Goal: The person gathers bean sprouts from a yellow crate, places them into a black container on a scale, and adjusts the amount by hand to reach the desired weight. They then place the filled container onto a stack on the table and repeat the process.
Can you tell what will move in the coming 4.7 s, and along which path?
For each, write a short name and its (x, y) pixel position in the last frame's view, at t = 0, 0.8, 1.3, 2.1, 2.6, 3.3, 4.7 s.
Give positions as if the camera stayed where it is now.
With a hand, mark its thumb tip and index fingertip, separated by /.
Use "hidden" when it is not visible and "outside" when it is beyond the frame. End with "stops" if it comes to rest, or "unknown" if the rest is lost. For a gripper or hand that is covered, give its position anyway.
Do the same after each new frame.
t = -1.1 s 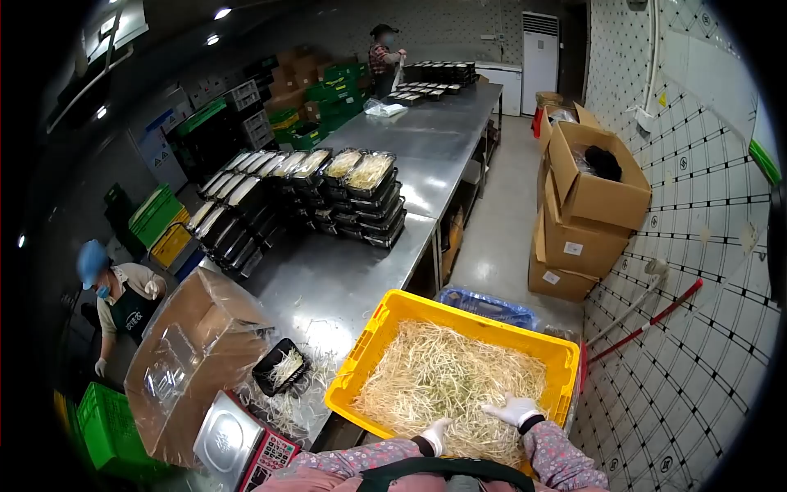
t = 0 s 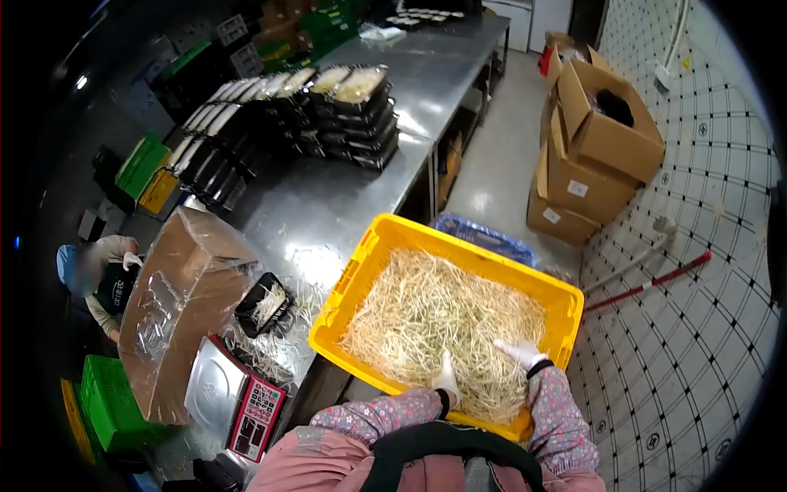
large clump of bean sprouts: (488, 379) (496, 367) (518, 344) (498, 323) (516, 306) (524, 322) (524, 322)
handful of bean sprouts: hidden hidden hidden hidden hidden (425, 335) (411, 308)
left hand: (444, 352)/(442, 376) (467, 341)/(463, 349) (473, 333)/(498, 339) (380, 330)/(391, 330) (370, 331)/(373, 319) (399, 313)/(396, 313) (403, 339)/(404, 334)
right hand: (496, 344)/(513, 337) (517, 334)/(538, 329) (509, 354)/(544, 328) (461, 341)/(500, 314) (487, 327)/(514, 302) (436, 317)/(463, 306) (421, 307)/(440, 288)

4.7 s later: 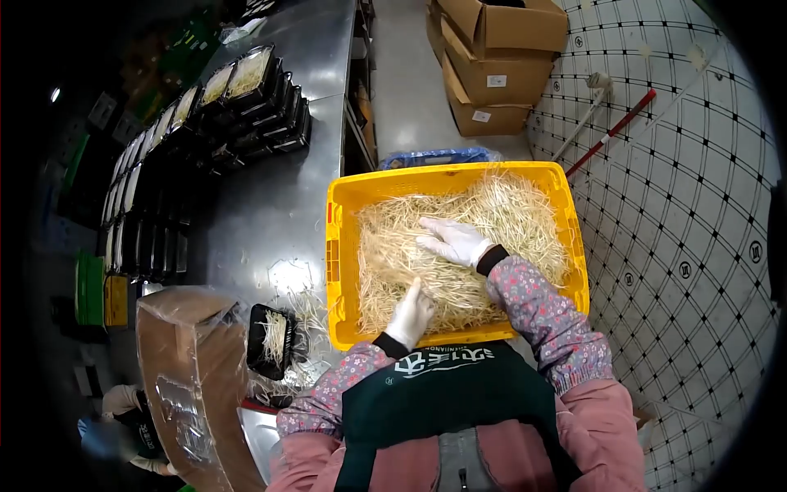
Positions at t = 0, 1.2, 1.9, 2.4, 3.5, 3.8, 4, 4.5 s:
handful of bean sprouts: (406, 258) (434, 257) (446, 223) (447, 249) (393, 275) (393, 275) (393, 275) (423, 259)
left hand: (423, 289)/(418, 285) (410, 283)/(405, 269) (398, 312)/(420, 267) (439, 277)/(428, 221) (403, 322)/(354, 267) (320, 329)/(315, 315) (259, 358)/(253, 350) (270, 365)/(274, 371)
right hand: (425, 247)/(430, 220) (458, 247)/(440, 232) (467, 221)/(460, 196) (470, 268)/(463, 225) (409, 279)/(417, 224) (413, 323)/(390, 264) (432, 279)/(420, 222) (444, 270)/(434, 225)

